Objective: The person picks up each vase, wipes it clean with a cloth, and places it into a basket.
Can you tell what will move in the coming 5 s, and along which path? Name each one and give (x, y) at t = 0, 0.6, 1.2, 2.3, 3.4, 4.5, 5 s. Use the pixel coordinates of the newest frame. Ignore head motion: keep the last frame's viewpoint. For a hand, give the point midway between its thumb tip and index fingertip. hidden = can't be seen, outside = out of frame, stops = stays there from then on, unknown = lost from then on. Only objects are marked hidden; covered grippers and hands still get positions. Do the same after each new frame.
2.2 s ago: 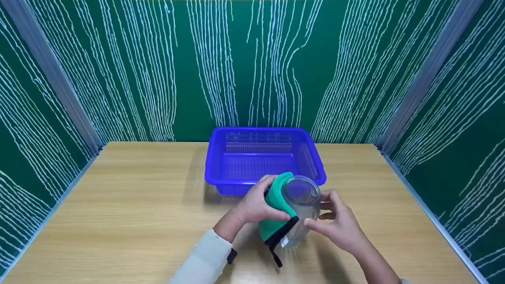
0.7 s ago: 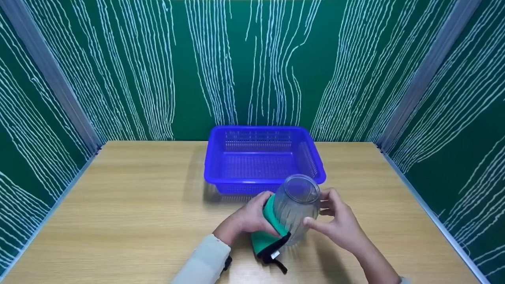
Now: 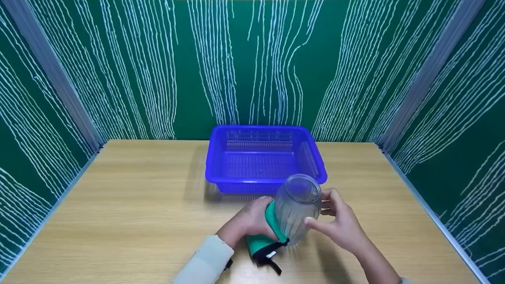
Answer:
green cloth with black trim: (267, 237) (266, 237) (266, 234) (269, 228) (269, 219) (270, 213) (271, 211)
left hand: (291, 222) (290, 224) (291, 217) (293, 209) (294, 199) (296, 190) (298, 186)

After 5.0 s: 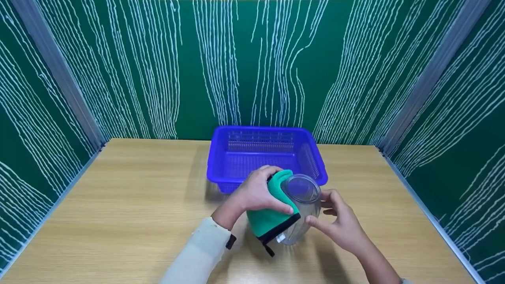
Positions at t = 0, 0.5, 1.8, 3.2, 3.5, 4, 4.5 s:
green cloth with black trim: (272, 211) (275, 209) (275, 211) (271, 233) (270, 235) (269, 237) (268, 238)
left hand: (299, 187) (296, 185) (298, 191) (292, 217) (291, 221) stops

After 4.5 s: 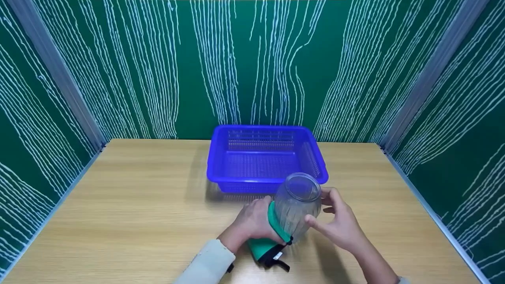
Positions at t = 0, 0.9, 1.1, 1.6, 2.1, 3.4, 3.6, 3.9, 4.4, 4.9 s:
green cloth with black trim: (268, 237) (269, 234) (269, 233) (269, 231) (270, 225) (275, 210) (276, 210) (277, 211) (276, 215) (276, 218)
left hand: (291, 223) (292, 214) (293, 214) (289, 215) (289, 208) (297, 188) (297, 187) (298, 187) (296, 194) (295, 202)

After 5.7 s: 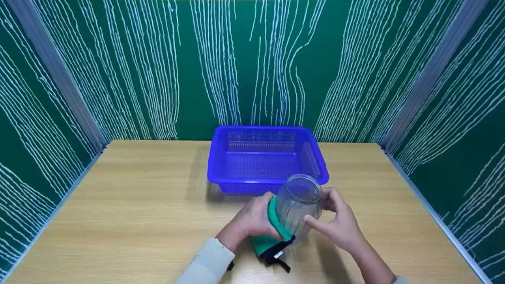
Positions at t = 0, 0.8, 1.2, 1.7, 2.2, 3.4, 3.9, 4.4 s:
green cloth with black trim: (271, 234) (270, 236) (270, 234) (272, 228) (273, 225) (273, 222) (275, 216) (276, 212)
left hand: (292, 219) (292, 221) (291, 216) (293, 210) (293, 206) (291, 206) (291, 197) (295, 191)

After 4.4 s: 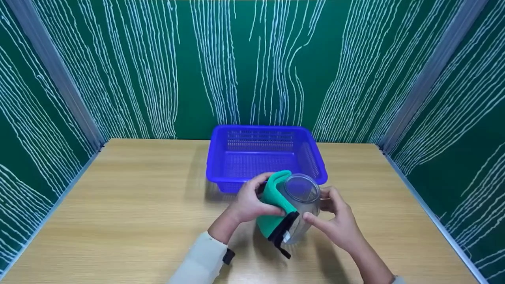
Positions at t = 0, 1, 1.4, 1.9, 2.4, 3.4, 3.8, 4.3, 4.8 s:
green cloth with black trim: (275, 211) (276, 214) (275, 216) (272, 223) (270, 230) (268, 237) (270, 233) (274, 222) (277, 215)
left hand: (293, 191) (295, 192) (294, 195) (290, 207) (290, 215) (288, 220) (290, 215) (292, 204) (295, 194)

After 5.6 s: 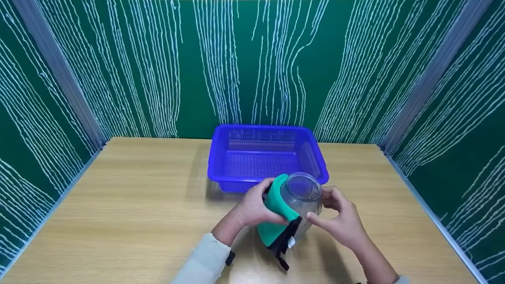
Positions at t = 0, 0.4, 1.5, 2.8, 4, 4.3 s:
green cloth with black trim: (277, 216) (276, 223) (272, 235) (278, 213) stops
left hand: (296, 198) (294, 208) (292, 218) (296, 194) (301, 189) (301, 191)

